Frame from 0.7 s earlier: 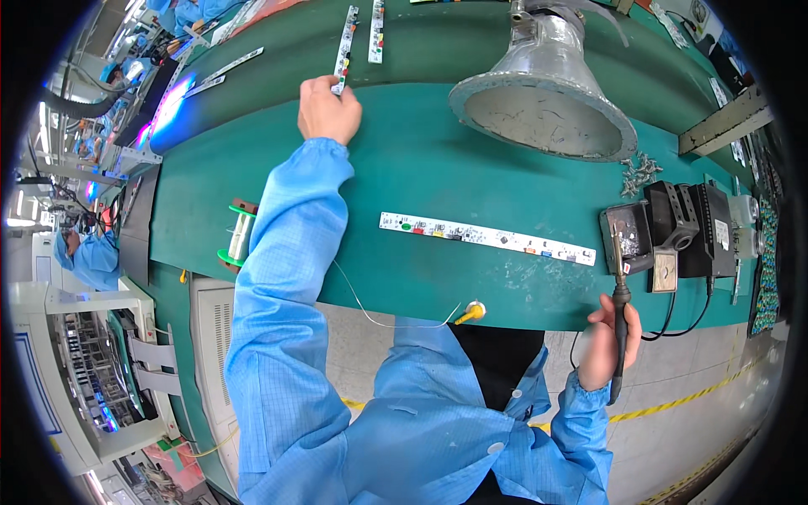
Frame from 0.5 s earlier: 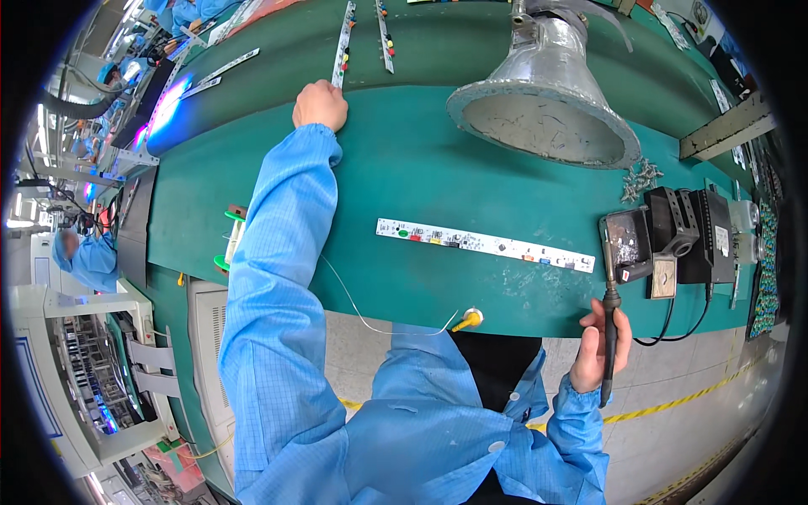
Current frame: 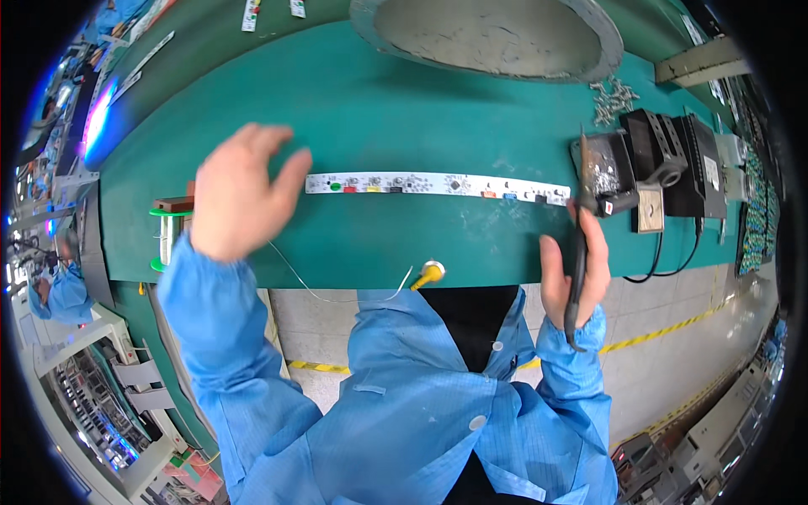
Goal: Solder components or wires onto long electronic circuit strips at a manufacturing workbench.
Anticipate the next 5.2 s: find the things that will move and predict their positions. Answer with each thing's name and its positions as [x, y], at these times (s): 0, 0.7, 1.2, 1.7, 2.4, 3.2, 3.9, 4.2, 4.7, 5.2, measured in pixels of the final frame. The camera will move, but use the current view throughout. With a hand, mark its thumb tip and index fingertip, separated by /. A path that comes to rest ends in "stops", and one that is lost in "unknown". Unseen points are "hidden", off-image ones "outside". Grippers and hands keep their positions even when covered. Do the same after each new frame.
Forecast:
long white circuit strip: [439, 184] [439, 184] [432, 242] [447, 260] [420, 252] [226, 164] outside stops
black-handled soldering iron: [582, 234] [599, 265] [601, 249] [635, 250] [591, 264] [596, 248] [586, 242] [563, 237] [670, 256] [689, 238]
thin solder wire: [316, 297] [316, 297] [316, 297] [316, 297] [316, 297] [316, 297] [316, 297] [282, 276] [293, 276] [297, 277]
left hand: [302, 152]/[289, 136] [305, 246]/[303, 220] [315, 247]/[308, 229] [321, 290]/[311, 256] [275, 256]/[268, 225] [110, 265]/[120, 258] [336, 49]/[332, 35] [376, 297]/[382, 288] [390, 275]/[396, 273] [353, 291]/[349, 262]
right hand: [553, 241]/[582, 207] [571, 278]/[604, 252] [567, 257]/[596, 231] [596, 260]/[629, 254] [551, 286]/[598, 274] [587, 284]/[602, 241] [580, 267]/[594, 232] [559, 261]/[573, 229] [689, 259]/[684, 256] [707, 233]/[698, 232]

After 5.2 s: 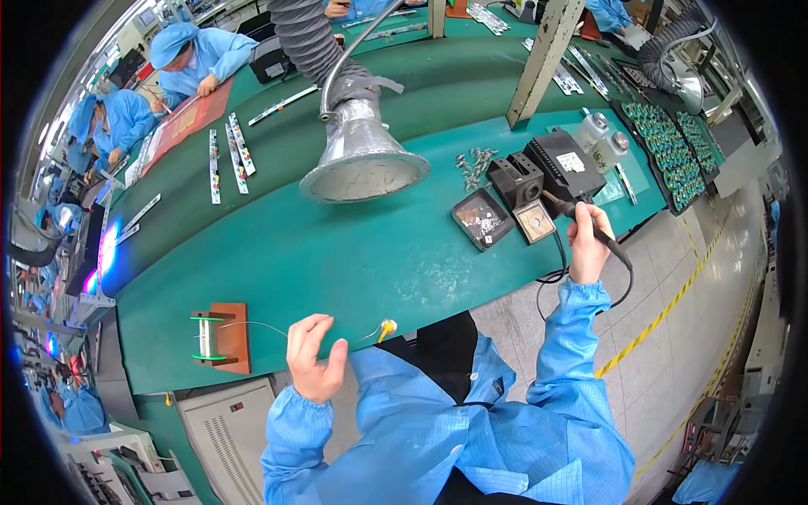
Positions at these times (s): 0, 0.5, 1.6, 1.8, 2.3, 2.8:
black-handled soldering iron: [582, 218] [549, 204] hidden hidden [559, 218] [559, 218]
left hand: [337, 343]/[330, 322] [201, 327]/[179, 322] [228, 325]/[211, 319] [228, 322]/[212, 319] [216, 328]/[202, 322] [187, 324]/[189, 325]
right hand: [582, 204]/[578, 208] [551, 198]/[544, 187] [444, 133]/[444, 120] [457, 156]/[464, 133] [581, 274]/[587, 261] [662, 241]/[665, 235]

